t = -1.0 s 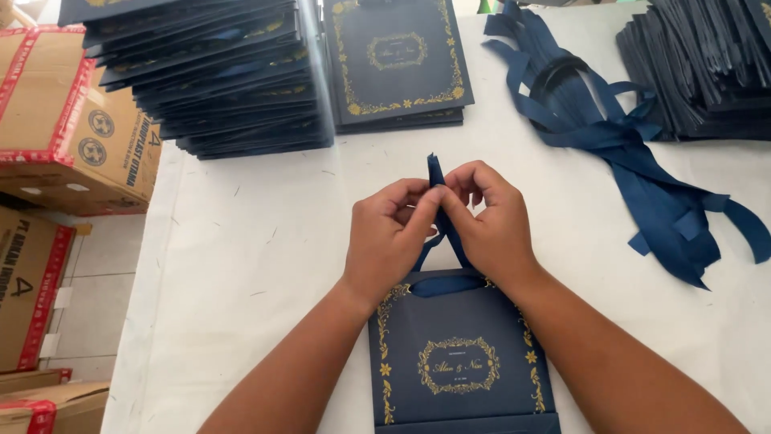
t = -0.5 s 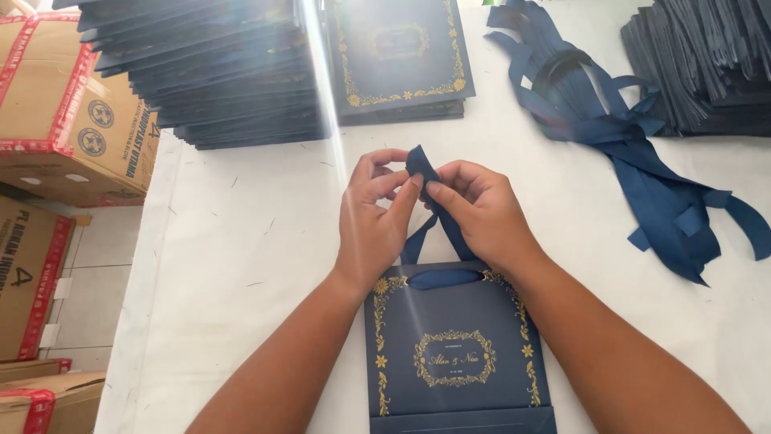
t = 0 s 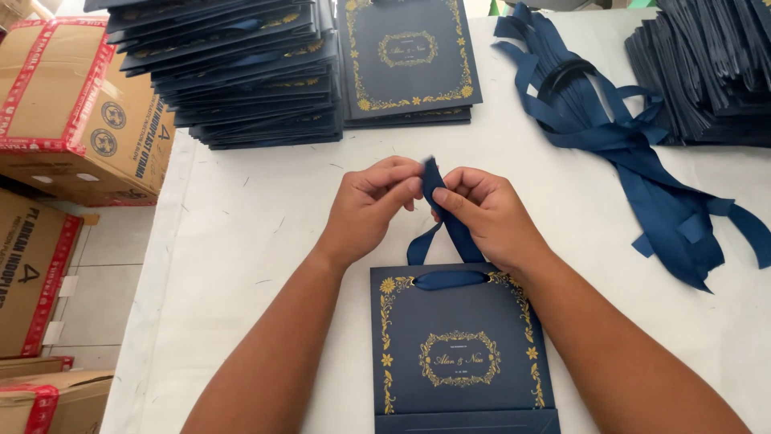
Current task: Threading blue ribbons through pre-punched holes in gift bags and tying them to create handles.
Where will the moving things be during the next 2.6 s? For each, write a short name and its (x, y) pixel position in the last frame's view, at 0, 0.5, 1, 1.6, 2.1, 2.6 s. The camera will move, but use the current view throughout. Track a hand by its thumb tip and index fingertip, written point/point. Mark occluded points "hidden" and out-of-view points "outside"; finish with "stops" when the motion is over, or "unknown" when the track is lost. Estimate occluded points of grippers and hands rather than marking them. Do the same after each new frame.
navy gift bag with gold print: (460, 357) (460, 357) (455, 352) (459, 309) (447, 327) (442, 339)
blue ribbon: (442, 212) (440, 213) (432, 204) (424, 188) (422, 223) (430, 231)
left hand: (419, 181)/(430, 167) (428, 192)/(431, 171) (416, 164)/(422, 173) (398, 154)/(406, 155) (412, 222)/(427, 163) (415, 225)/(429, 146)
right hand: (430, 188)/(429, 201) (428, 193)/(430, 204) (419, 222)/(436, 183) (435, 202)/(430, 201) (428, 212)/(430, 235) (416, 227)/(441, 247)

